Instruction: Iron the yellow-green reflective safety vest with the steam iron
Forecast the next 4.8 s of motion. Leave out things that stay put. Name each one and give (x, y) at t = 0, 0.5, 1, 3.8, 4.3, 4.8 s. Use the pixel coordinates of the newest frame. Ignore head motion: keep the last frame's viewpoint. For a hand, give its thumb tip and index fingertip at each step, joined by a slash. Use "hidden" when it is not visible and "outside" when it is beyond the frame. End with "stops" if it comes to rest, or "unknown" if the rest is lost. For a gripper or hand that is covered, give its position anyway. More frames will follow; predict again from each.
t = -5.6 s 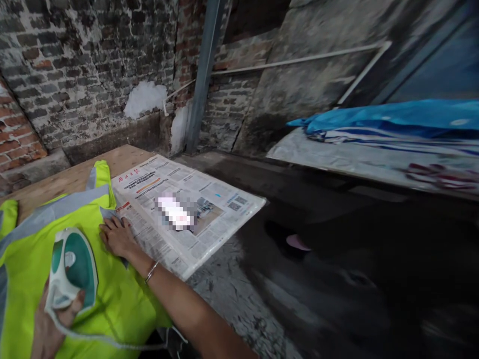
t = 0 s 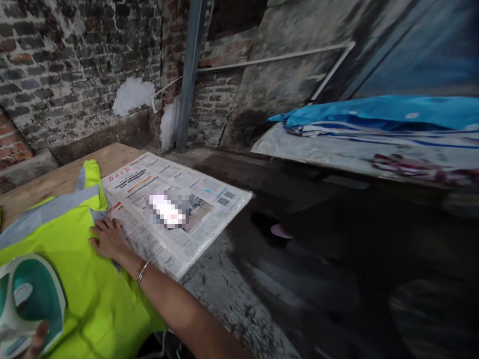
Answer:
white and teal steam iron: hidden (63, 250) (69, 277) (66, 259) (67, 267) (68, 276)

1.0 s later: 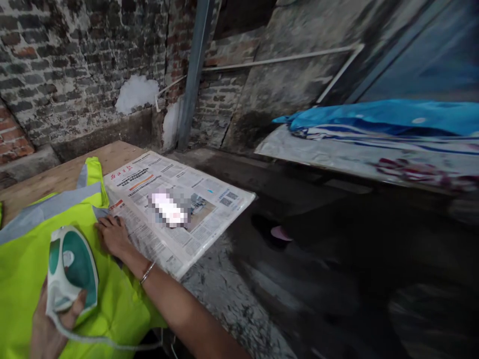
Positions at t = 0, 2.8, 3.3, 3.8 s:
white and teal steam iron: (70, 271) (67, 254) (68, 262) (69, 271)
left hand: (78, 291)/(62, 280) (76, 269)/(63, 263) unknown

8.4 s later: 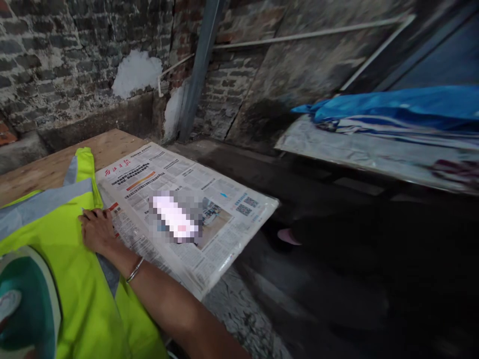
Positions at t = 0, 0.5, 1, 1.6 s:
white and teal steam iron: hidden hidden (36, 329) (50, 299)
right hand: (83, 228)/(80, 223) (82, 226)/(79, 224) (83, 227)/(80, 221) (108, 298)/(98, 280)

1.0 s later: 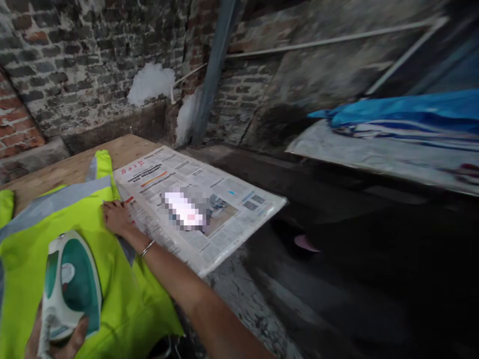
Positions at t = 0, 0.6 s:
white and teal steam iron: (70, 287) (82, 263)
left hand: (81, 315)/(62, 290) (92, 286)/(79, 263)
right hand: (105, 214)/(102, 209) (127, 272)/(118, 258)

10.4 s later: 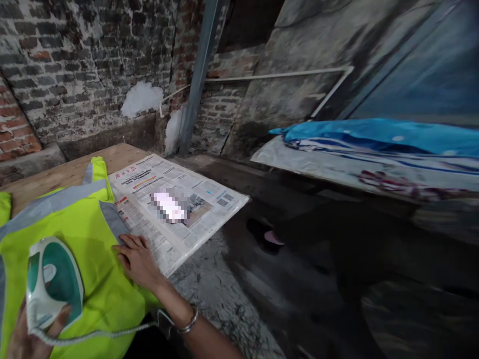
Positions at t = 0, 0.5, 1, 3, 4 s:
white and teal steam iron: hidden (43, 242) (80, 259) hidden (83, 238)

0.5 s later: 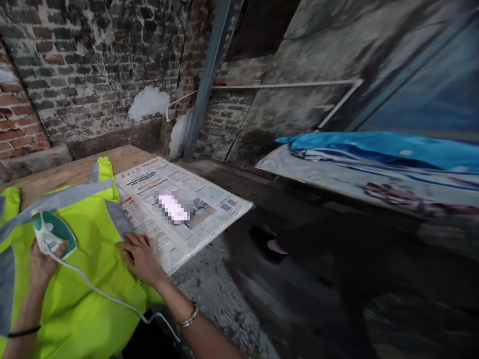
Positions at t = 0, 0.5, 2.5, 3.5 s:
white and teal steam iron: (53, 234) (87, 253) hidden (90, 233)
left hand: (68, 236)/(56, 238) (99, 270)/(88, 258) unknown

